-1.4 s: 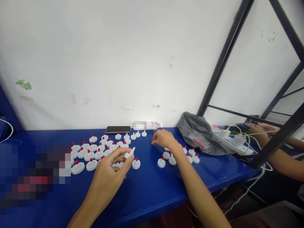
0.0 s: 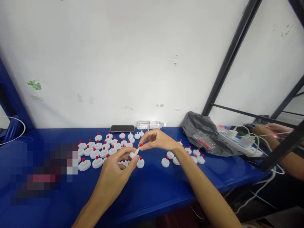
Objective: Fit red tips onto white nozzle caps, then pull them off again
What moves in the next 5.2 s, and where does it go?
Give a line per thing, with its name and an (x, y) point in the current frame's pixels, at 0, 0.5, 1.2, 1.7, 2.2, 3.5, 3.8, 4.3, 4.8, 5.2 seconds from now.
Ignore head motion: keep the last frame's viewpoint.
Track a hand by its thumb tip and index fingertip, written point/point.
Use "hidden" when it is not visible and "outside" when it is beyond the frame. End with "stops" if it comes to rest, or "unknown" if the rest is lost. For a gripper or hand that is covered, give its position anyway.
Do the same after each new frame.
white nozzle cap: (134, 155) (131, 150) (132, 152) (157, 143) (162, 145) stops
white nozzle cap: (148, 133) (148, 133) (148, 133) (148, 133) (148, 133) (133, 153) (134, 153) (134, 153) (133, 150) (133, 150)
small red tip: (141, 146) (136, 147) (151, 140) (158, 137) hidden (163, 141) stops
small red tip: hidden hidden hidden hidden hidden (158, 131) (156, 135) (156, 138) (145, 131) (137, 148)
left hand: (140, 155)/(137, 152) (136, 152)/(130, 144) (136, 153)/(129, 146) (133, 153)/(135, 152) (137, 157)/(140, 157) (139, 155)/(136, 149) (139, 155)/(136, 149) (139, 156)/(135, 150) (136, 153)/(133, 146) (136, 152)/(132, 144)
right hand: (142, 149)/(139, 145) (136, 149)/(138, 152) (132, 147)/(138, 155) (156, 137)/(167, 139) (154, 127)/(153, 132) (156, 135)/(157, 131) (155, 136)/(156, 133) (155, 137)/(157, 137) (146, 132)/(144, 132) (138, 150)/(138, 146)

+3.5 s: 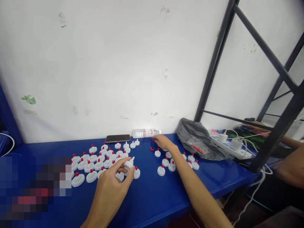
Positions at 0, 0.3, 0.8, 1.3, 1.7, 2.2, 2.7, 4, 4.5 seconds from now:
white nozzle cap: (129, 164) (129, 164) (129, 164) (129, 161) (128, 161) (127, 162) (127, 162) (148, 158) (157, 163)
small red tip: (153, 139) (152, 144) (152, 146) (140, 141) (132, 158) hidden hidden (148, 151) (158, 158)
left hand: (135, 166)/(132, 159) (134, 166)/(132, 160) (135, 167)/(131, 160) (132, 163)/(128, 157) (131, 163)/(128, 154) (130, 166)/(129, 157) (126, 167)/(127, 155) (125, 165)/(130, 158) (128, 168)/(134, 165)
right hand: (152, 143)/(152, 139) (151, 145)/(152, 141) (151, 145)/(153, 146) (141, 142)/(139, 141) (133, 160)/(133, 156) (130, 159)/(136, 161) (126, 150)/(136, 159) (143, 152)/(156, 153) (139, 143)/(135, 138)

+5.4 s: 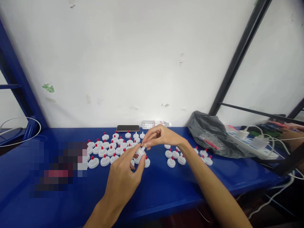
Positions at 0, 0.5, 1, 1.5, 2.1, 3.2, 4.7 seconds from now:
white nozzle cap: (141, 151) (140, 151) (140, 152) (137, 147) (135, 147) (137, 150) hidden
small red tip: hidden (167, 139) (165, 131) (140, 141) (140, 142) hidden hidden
left hand: (143, 155)/(142, 144) (143, 156)/(143, 145) (142, 155)/(142, 145) (138, 151)/(137, 141) (137, 151)/(136, 140) (139, 153)/(138, 142) (139, 152)/(137, 140)
right hand: (146, 145)/(142, 143) (167, 137)/(168, 134) (163, 131)/(162, 129) (144, 143)/(140, 139) (142, 144)/(140, 142) (137, 146)/(146, 154) (152, 133)/(140, 130)

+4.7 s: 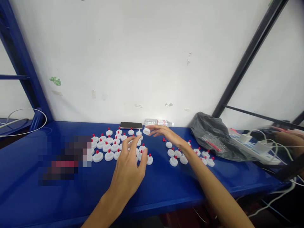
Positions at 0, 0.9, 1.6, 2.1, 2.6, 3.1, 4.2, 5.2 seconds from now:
white nozzle cap: (147, 131) (142, 148) (142, 148) (143, 147) (144, 146) (144, 147) (144, 149) (161, 136)
small red tip: hidden hidden (163, 139) (148, 135) (147, 143) hidden hidden (161, 132)
left hand: (144, 149)/(141, 136) (144, 150)/(145, 141) (144, 150)/(146, 142) (144, 150)/(144, 142) (144, 149)/(145, 140) (146, 151)/(147, 141) (146, 151)/(143, 142) (144, 153)/(149, 150)
right hand: (156, 131)/(144, 128) (164, 135)/(165, 135) (161, 137)/(162, 134) (151, 137)/(148, 136) (148, 145)/(147, 143) (147, 141)/(154, 151) (147, 142)/(156, 150) (163, 133)/(165, 135)

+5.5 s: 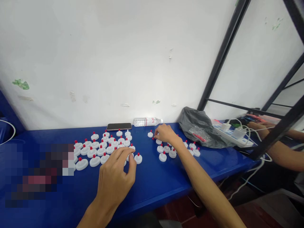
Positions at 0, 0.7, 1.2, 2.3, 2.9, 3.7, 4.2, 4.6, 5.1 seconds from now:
white nozzle cap: (129, 137) (129, 137) (129, 138) (127, 147) (128, 148) (135, 141) (139, 147) stops
white nozzle cap: (128, 134) (128, 134) (128, 134) (128, 134) (128, 134) (128, 134) (128, 134) (133, 136) (127, 145)
small red tip: (154, 137) (137, 131) hidden (133, 138) (131, 143) (138, 137) (139, 139) (139, 140) (139, 142)
left hand: (130, 155)/(135, 151) (130, 156)/(136, 153) (129, 156)/(136, 154) (130, 151)/(128, 144) (130, 152)/(131, 143) (133, 154)/(133, 142) (130, 154)/(134, 162) (129, 157)/(133, 170) (132, 153)/(129, 144)
right hand: (154, 136)/(156, 135) (140, 133)/(137, 131) (131, 134)/(130, 136) (133, 138)/(132, 136) (132, 145)/(135, 143) (134, 138)/(140, 139) (127, 134)/(123, 132) (134, 133)/(129, 133) (128, 141)/(127, 138)

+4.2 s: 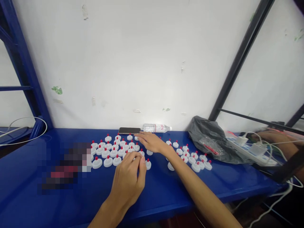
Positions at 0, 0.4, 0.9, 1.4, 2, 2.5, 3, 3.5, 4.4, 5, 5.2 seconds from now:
white nozzle cap: (137, 138) (143, 141) (140, 149) (142, 155) (142, 155) (141, 152) (142, 153) (143, 153) (145, 153) (149, 144) (158, 141)
small red tip: hidden hidden hidden (162, 145) (160, 146) (148, 145) (147, 146) (147, 148) (151, 142) (152, 139) (159, 136)
left hand: (143, 159)/(146, 167) (142, 161)/(145, 174) (144, 157)/(142, 148) (144, 157)/(143, 147) (144, 159)/(139, 155) (141, 156)/(143, 147) (142, 156)/(145, 148) (144, 158)/(147, 148) (144, 157)/(147, 148) (146, 158)/(144, 145) (145, 160)/(148, 156)
right hand: (138, 138)/(135, 137) (144, 138)/(139, 138) (141, 145)/(139, 142) (161, 143)/(162, 143) (155, 144)/(157, 142) (151, 145)/(147, 144) (149, 148)/(145, 146) (149, 148)/(145, 146) (146, 147)/(150, 157) (150, 135)/(159, 143) (158, 135)/(167, 137)

